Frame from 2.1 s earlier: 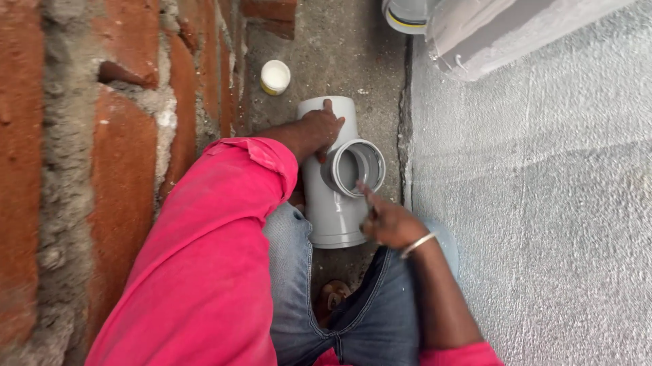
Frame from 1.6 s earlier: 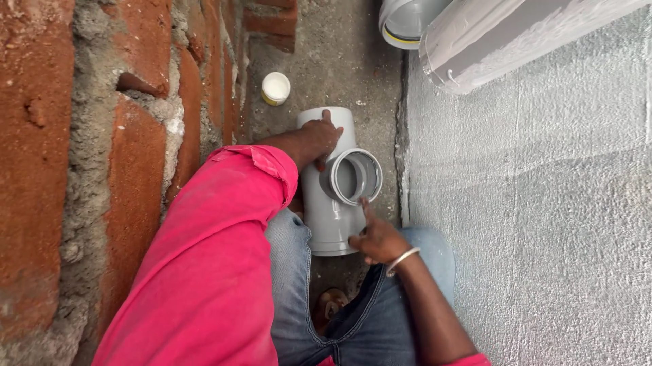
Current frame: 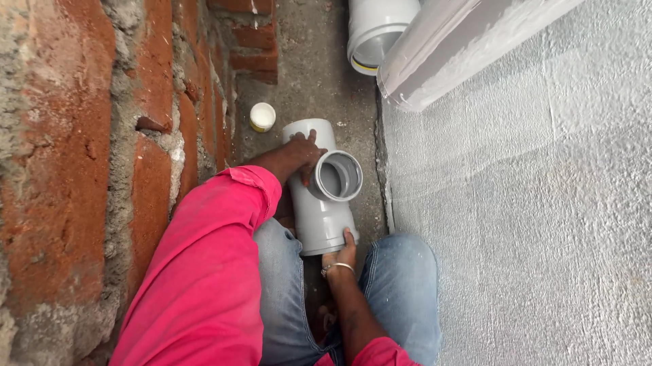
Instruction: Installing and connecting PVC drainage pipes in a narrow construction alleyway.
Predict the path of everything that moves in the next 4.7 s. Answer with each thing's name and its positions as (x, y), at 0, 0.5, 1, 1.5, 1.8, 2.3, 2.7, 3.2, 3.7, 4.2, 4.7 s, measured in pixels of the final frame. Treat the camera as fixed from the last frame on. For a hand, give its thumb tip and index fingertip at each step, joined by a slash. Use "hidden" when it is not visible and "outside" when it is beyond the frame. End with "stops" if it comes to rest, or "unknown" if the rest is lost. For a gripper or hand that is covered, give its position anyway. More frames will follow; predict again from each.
grey PVC reducing tee fitting: (320, 189) (348, 179) (365, 171) (366, 171) (363, 168) (370, 161) (366, 166) (369, 176) (375, 179) (384, 178) (388, 177)
left hand: (300, 185)/(326, 150) (337, 164)/(348, 130) (375, 48)/(375, 58) (383, 46)/(377, 62) (409, 35)/(417, 36) (421, 49)/(422, 51) (403, 74)/(400, 80) (406, 69)/(402, 77) (398, 73)/(401, 84) (420, 65)/(426, 73) (401, 49)/(413, 66)
right hand: (347, 229)/(339, 229) (373, 210)/(373, 209) (396, 198)/(393, 193) (400, 196)/(395, 191) (398, 196)/(394, 192) (393, 207)/(393, 198) (402, 210)/(394, 195) (409, 227)/(397, 204) (409, 233)/(403, 211) (409, 232)/(407, 213) (418, 228)/(413, 205)

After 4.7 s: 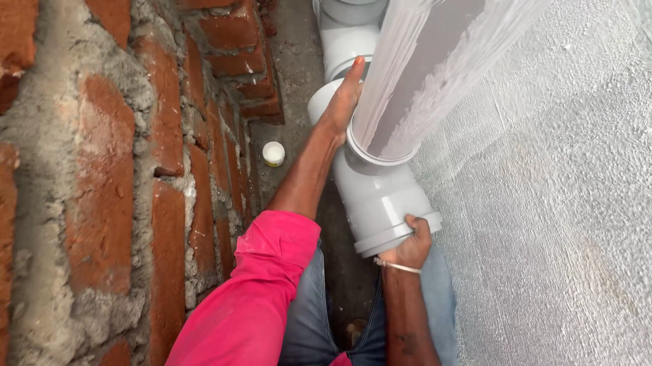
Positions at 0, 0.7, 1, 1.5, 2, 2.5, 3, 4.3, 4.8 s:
grey PVC reducing tee fitting: (372, 178) (377, 160) (378, 158) (374, 158) (373, 164) (372, 165) (373, 167) (379, 155) (383, 167)
left hand: (354, 67)/(378, 78) (358, 112)/(336, 131) (356, 111)/(334, 130) (352, 112)/(332, 130) (366, 110)/(342, 91) (365, 96)/(393, 104) (376, 92)/(398, 103) (344, 143)/(346, 159) (347, 97)/(330, 98)
right hand: (408, 221)/(406, 201) (412, 219)/(415, 202) (411, 221)/(413, 203) (409, 217)/(414, 203) (409, 219)/(411, 207) (407, 215)/(408, 206) (407, 219)/(407, 208) (429, 203)/(403, 209) (422, 217)/(456, 193)

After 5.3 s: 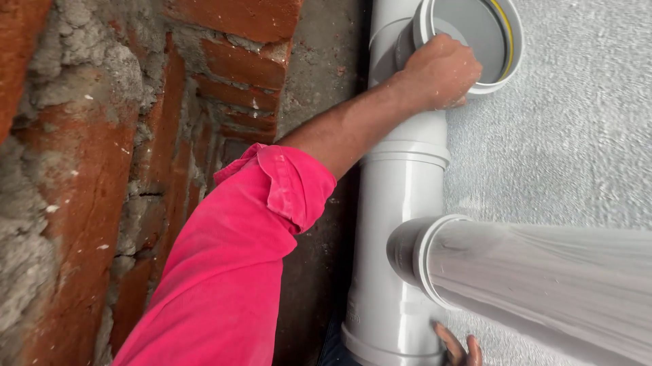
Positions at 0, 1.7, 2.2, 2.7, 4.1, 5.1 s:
grey PVC reducing tee fitting: (397, 259) (396, 269) (400, 269) (382, 213) (410, 207) (417, 194)
left hand: (455, 96)/(448, 85) (352, 129)/(361, 133) (358, 133)/(365, 136) (402, 197)/(380, 149) (413, 216)/(360, 186) (383, 196)/(374, 186)

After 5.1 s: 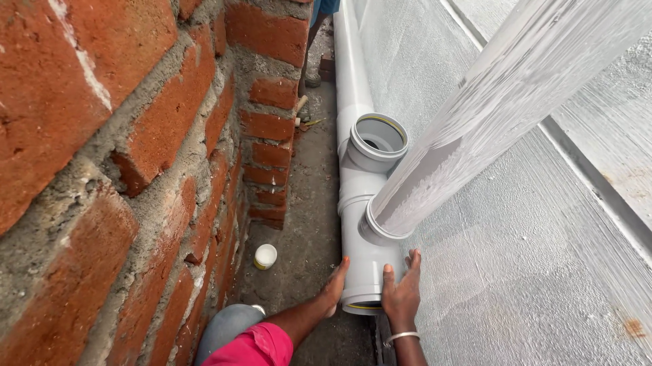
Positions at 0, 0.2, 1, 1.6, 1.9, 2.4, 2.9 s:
grey PVC reducing tee fitting: (371, 252) (368, 255) (362, 256) (360, 247) (369, 241) (367, 234) (377, 242)
left hand: (348, 259)/(348, 263) (339, 261)/(346, 273) (345, 263)/(346, 275) (340, 257)/(345, 267) (334, 227)/(321, 229) (336, 238)/(332, 244) (370, 240)/(372, 242)
right hand: (382, 266)/(414, 250) (382, 267)/(414, 252) (382, 261)/(420, 245) (371, 269)/(401, 249) (374, 304)/(402, 285) (395, 300)/(421, 288) (406, 343)/(427, 327)

